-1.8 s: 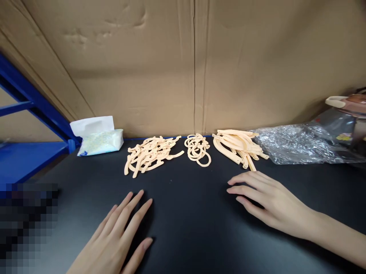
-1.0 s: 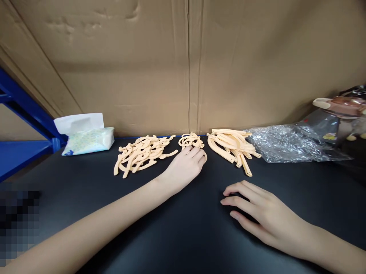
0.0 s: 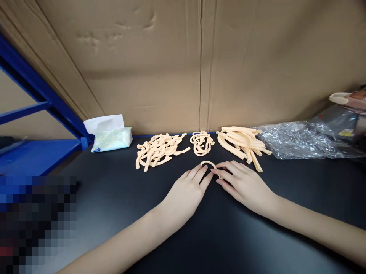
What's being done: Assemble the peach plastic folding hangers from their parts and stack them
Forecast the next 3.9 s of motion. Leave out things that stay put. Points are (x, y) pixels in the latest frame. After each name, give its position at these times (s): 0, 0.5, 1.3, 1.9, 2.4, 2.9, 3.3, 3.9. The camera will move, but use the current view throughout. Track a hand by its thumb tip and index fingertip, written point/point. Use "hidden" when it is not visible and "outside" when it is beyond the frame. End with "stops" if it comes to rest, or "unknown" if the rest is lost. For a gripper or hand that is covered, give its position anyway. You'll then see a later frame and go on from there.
peach plastic hanger hook: (212, 164) (208, 178) (203, 185) (204, 185) (209, 183) (206, 180) stops
peach notched hanger end piece: hidden hidden hidden (164, 152) (205, 190) (194, 192) stops
left hand: (200, 185)/(211, 174) (186, 171)/(195, 168) (160, 153)/(158, 155) (166, 152)/(166, 153) (198, 194)/(201, 196) (201, 181)/(199, 177) (172, 154)/(170, 149) (172, 154)/(172, 153)
right hand: (220, 179)/(213, 170) (223, 207)/(212, 199) (226, 210)/(212, 204) (226, 210)/(211, 204) (224, 205)/(213, 198) stops

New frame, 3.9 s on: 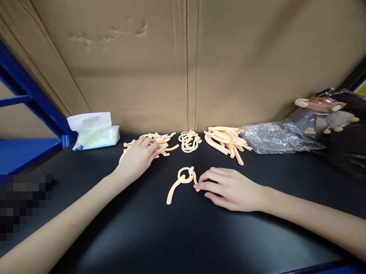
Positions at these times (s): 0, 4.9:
left hand: (160, 149)/(159, 150) (141, 169)/(143, 155)
right hand: (207, 194)/(197, 191) (275, 154)/(264, 144)

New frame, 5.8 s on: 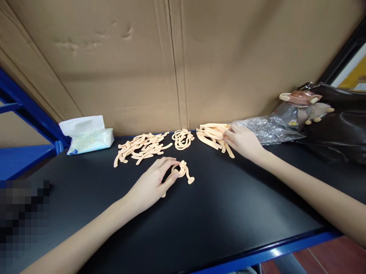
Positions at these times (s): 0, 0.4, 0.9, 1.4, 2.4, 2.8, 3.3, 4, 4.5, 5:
peach curved hanger arm: (224, 129) (226, 130) (235, 117) (191, 171) (168, 159) (170, 161) (175, 163) (175, 164) (175, 165) (178, 170)
peach curved hanger arm: hidden hidden hidden hidden (219, 136) (219, 135) (213, 136) (205, 155) (202, 161) (197, 165)
left hand: (179, 171)/(181, 166) (178, 171)/(181, 166) (178, 171)/(180, 162) (188, 184)/(186, 179) (166, 162)/(161, 168) (171, 165)/(171, 160) (175, 169)/(178, 165) (174, 168)/(176, 167) (174, 169)/(177, 167) (173, 171)/(179, 171)
right hand: (225, 137)/(226, 137) (230, 134)/(228, 136) (244, 119)/(242, 120) (208, 172)/(215, 175) (230, 137)/(229, 139) (230, 137)/(231, 140) (225, 142)/(223, 145) (214, 163)/(208, 159) (211, 165)/(200, 159) (206, 175)/(194, 162)

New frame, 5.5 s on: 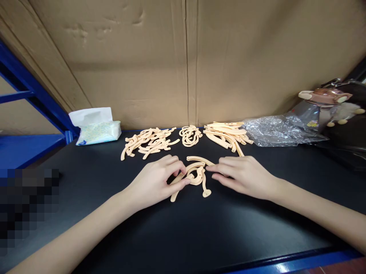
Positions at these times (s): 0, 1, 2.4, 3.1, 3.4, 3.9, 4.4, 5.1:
peach plastic hanger hook: (203, 177) (220, 182) (214, 163) (219, 151) (218, 158) (215, 166) (220, 157) (214, 164)
peach curved hanger arm: (188, 168) (187, 168) (177, 175) (183, 178) stops
left hand: (190, 180)/(184, 178) (185, 174)/(184, 166) (187, 174)/(183, 175) (192, 180)/(191, 179) (195, 178)/(191, 178) (195, 178)/(197, 168) (196, 177)/(200, 171) (196, 177)/(201, 171)
right hand: (215, 176)/(207, 172) (233, 181)/(237, 189) (214, 169)/(217, 172) (214, 165)/(220, 166) (212, 169)/(217, 170) (211, 172)/(215, 173) (216, 167)/(221, 169) (212, 172)/(216, 174)

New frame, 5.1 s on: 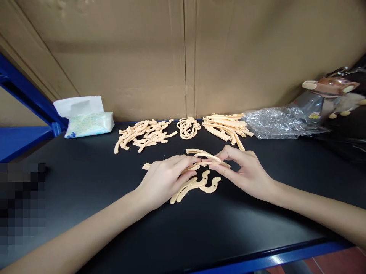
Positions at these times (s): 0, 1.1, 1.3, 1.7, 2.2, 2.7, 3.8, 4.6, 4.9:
peach plastic hanger hook: (213, 157) (215, 151) (215, 150) (191, 131) (187, 132) (187, 133) (200, 143) (197, 142) (190, 143)
peach curved hanger arm: (181, 170) (179, 167) (180, 167) (162, 159) (167, 157) (170, 156) (173, 170) (172, 167) (171, 165)
peach curved hanger arm: (206, 154) (206, 154) (206, 154) (208, 155) (210, 156) (207, 158) (209, 165) stops
left hand: (193, 170)/(199, 164) (192, 168)/(195, 167) (193, 169)/(195, 167) (184, 154)/(181, 153) (182, 153)/(177, 153) (183, 152)/(180, 153) (193, 168)/(193, 170) (190, 165)/(189, 169) (189, 166)/(188, 166)
right hand: (211, 165)/(215, 167) (210, 162)/(213, 163) (208, 161)/(212, 163) (213, 159)/(210, 150) (219, 148)/(222, 161) (213, 157)/(214, 162) (214, 163)/(213, 165) (213, 160)/(215, 165) (212, 160)/(214, 165)

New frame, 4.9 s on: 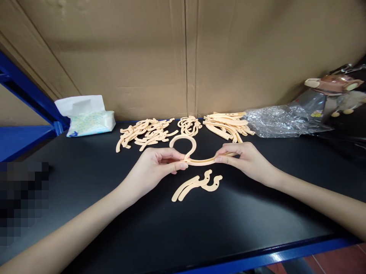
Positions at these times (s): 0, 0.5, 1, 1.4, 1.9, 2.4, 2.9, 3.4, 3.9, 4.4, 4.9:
peach plastic hanger hook: (192, 142) (198, 104) (222, 101) (249, 117) (259, 114) (245, 125) (241, 132) (234, 135) (230, 137) stops
peach notched hanger end piece: (193, 180) (193, 180) (193, 180) (194, 180) (194, 180) (187, 177) (171, 163) (177, 160) (181, 164) (183, 169) (182, 169)
peach curved hanger arm: (173, 163) (184, 146) (200, 151) (204, 171) (210, 152) (211, 153) (212, 155) (210, 159) (207, 163) (207, 168) (206, 168)
peach curved hanger arm: (210, 161) (213, 142) (230, 138) (260, 160) (267, 158) (259, 156) (261, 159) (257, 157) (253, 156) (250, 155) (248, 153)
left hand: (191, 164)/(190, 164) (182, 153)/(184, 153) (192, 161)/(192, 162) (204, 174)/(204, 176) (203, 181)/(199, 171) (192, 181)/(192, 180) (179, 169)/(181, 160) (179, 162)/(175, 170) (192, 171)/(175, 171) (196, 175)/(179, 176) (197, 176)/(178, 176)
right hand: (214, 158)/(215, 164) (224, 142)/(223, 149) (217, 164)/(207, 160) (214, 167)/(206, 168) (218, 154)/(217, 154) (214, 158)/(215, 156) (213, 159)/(216, 158) (211, 162)/(214, 162) (210, 167)/(213, 166) (208, 172)/(212, 170) (208, 172)/(213, 170)

